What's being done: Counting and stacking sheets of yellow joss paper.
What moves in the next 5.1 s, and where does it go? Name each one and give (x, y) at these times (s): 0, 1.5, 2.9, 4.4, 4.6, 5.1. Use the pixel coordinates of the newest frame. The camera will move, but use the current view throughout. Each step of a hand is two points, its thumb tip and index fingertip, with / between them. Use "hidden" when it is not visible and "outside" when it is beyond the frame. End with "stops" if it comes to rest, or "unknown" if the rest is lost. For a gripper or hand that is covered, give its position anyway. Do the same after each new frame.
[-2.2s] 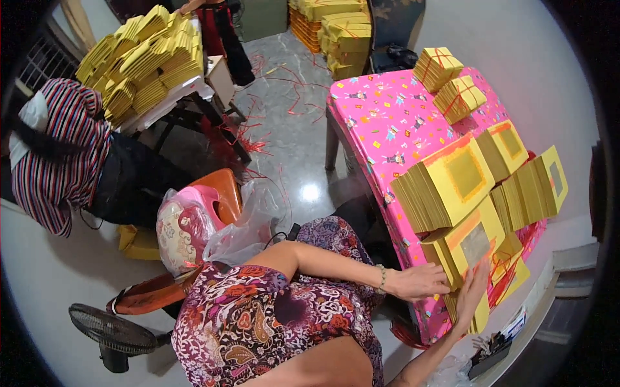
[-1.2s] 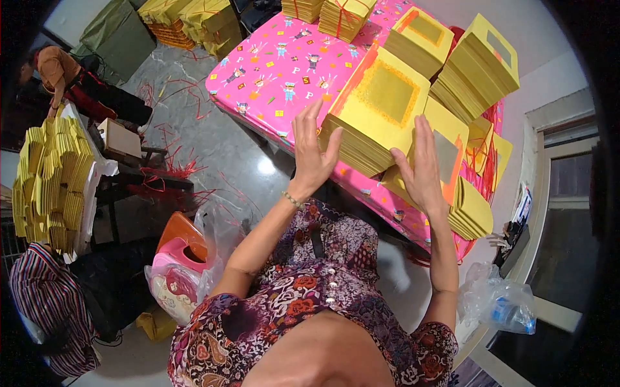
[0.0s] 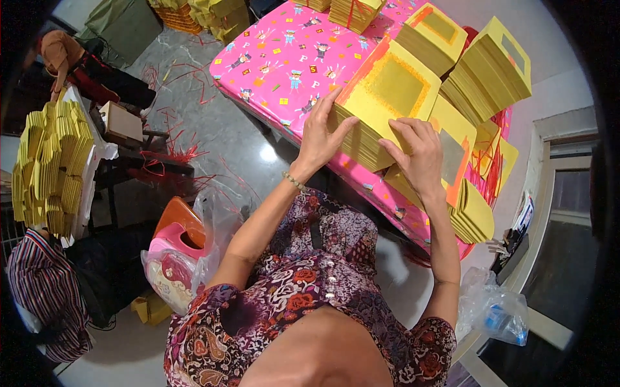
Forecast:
batch of yellow gold-foil joss paper: (391, 90) (391, 87) (393, 85) (401, 66) stops
left hand: (355, 119)/(340, 86) (364, 113)/(343, 82) (363, 110)/(344, 82) (409, 110)/(417, 77) stops

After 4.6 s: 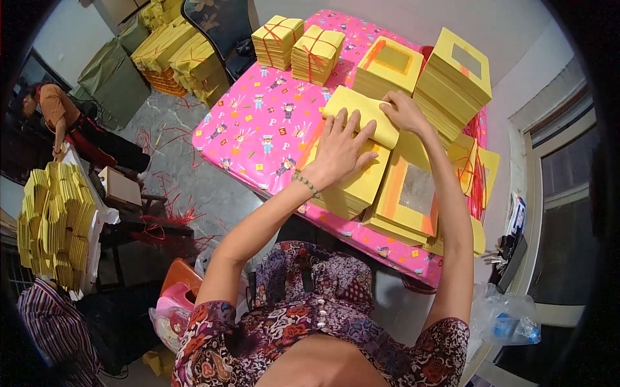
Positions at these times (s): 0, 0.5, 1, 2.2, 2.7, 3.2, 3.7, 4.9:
left hand: (374, 153)/(374, 121) (374, 155)/(374, 122) (374, 154)/(374, 122) (372, 154)/(373, 129) (366, 151)/(370, 128) (351, 144)/(350, 120) (345, 146)/(348, 122) (329, 102)/(315, 98)
right hand: (382, 103)/(386, 102) (367, 100)/(367, 97) (367, 98)/(366, 94) (377, 111)/(376, 98) (372, 167)/(375, 134) (371, 164)/(375, 132) (361, 166)/(362, 134) (373, 136)/(375, 127)

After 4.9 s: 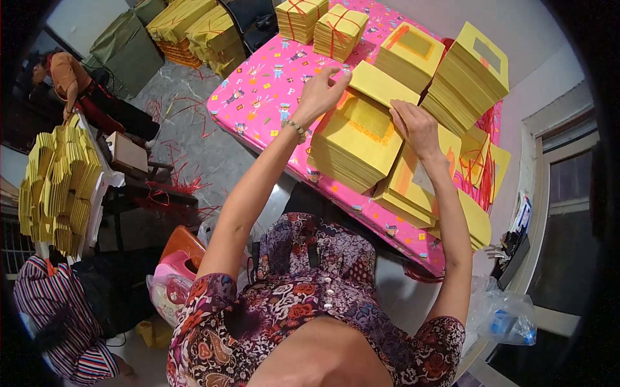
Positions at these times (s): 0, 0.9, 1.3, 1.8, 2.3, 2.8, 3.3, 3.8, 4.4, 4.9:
batch of yellow gold-foil joss paper: (384, 87) (278, 104) (284, 115) stops
left hand: (351, 75)/(336, 71) (252, 101)/(250, 95) (263, 108)/(258, 102) (315, 125)/(313, 110) (329, 143)/(320, 116) (332, 145)/(321, 117) (336, 147)/(322, 115) stops
right hand: (391, 113)/(394, 104) (387, 136)/(384, 127) (386, 137)/(383, 128) (389, 172)/(408, 151) (380, 167)/(398, 139) (366, 166)/(375, 141) (388, 79)/(393, 68) (384, 75)/(384, 74) (372, 130)/(376, 120) (363, 158)/(366, 145)

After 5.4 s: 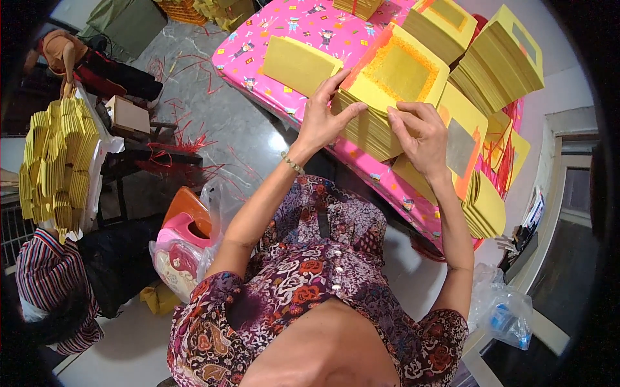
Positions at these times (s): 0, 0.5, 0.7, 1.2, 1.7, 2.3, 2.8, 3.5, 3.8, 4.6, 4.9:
batch of yellow gold-foil joss paper: (398, 75) (397, 71) (400, 71) (399, 71) (402, 71) (409, 63) (413, 56) (409, 57) stops
left hand: (363, 106)/(348, 71) (367, 108)/(349, 72) (368, 107)/(350, 72) (368, 104)/(351, 70) (368, 103)/(348, 64) (374, 85)/(371, 60) (408, 100)/(422, 69) (416, 98)/(420, 66) (415, 99)/(418, 67) (417, 102)/(418, 69) (416, 104)/(415, 72)
right hand: (393, 118)/(393, 111) (396, 114)/(397, 111) (397, 114)/(398, 112) (397, 115)/(397, 113) (399, 113)/(399, 113) (405, 106)/(409, 98) (428, 51)/(425, 51) (415, 39)/(412, 38) (412, 40)/(410, 38) (411, 41)/(411, 39) (416, 43)/(414, 38)

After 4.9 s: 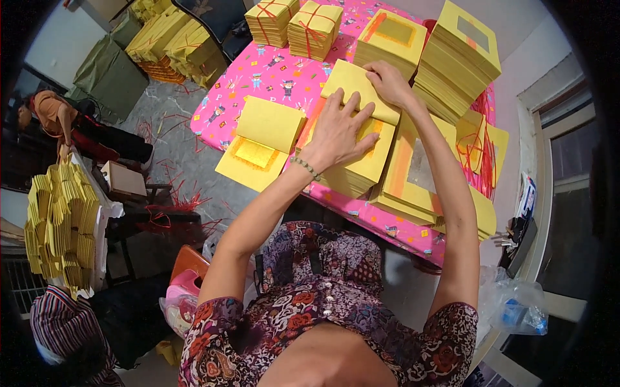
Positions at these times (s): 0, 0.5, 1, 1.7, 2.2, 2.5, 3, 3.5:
batch of yellow gold-foil joss paper: (361, 91) (363, 89) (362, 90) (364, 90) (365, 89) (364, 88) (364, 90) (351, 103)
left hand: (376, 136)/(370, 104) (372, 136)/(368, 104) (366, 136)/(363, 102) (359, 136)/(353, 98) (351, 130)/(340, 93) (348, 123)/(334, 91) (335, 98)/(317, 77) (318, 106)/(306, 84)
right hand: (368, 72)/(367, 68) (373, 141)/(377, 109) unknown

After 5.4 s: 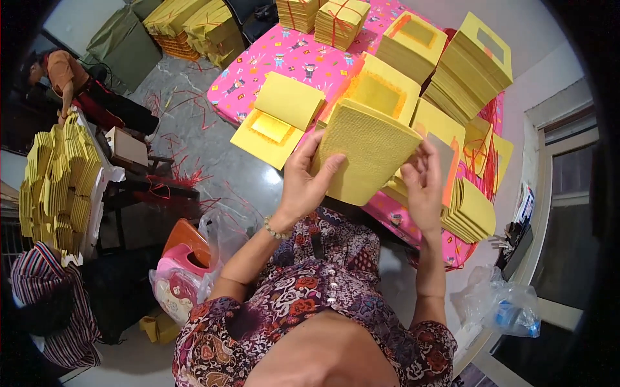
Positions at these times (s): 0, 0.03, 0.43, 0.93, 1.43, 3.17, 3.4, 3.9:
batch of yellow gold-foil joss paper: (366, 153) (367, 153) (377, 162) (376, 167) (373, 171) (385, 187) (385, 183) (378, 179)
left hand: (345, 158)/(340, 134) (345, 156)/(339, 133) (356, 165)/(339, 123) (353, 172)/(344, 135) (353, 174)/(346, 140) (372, 184)/(367, 160) (368, 179)/(362, 160) (361, 176)/(356, 160)
right hand: (399, 163)/(414, 133) (399, 168)/(412, 139) (398, 178)/(400, 161) (409, 178)/(432, 154) (414, 177)/(419, 168) (428, 172)/(425, 167) (421, 167)/(422, 152) (411, 167)/(408, 151)

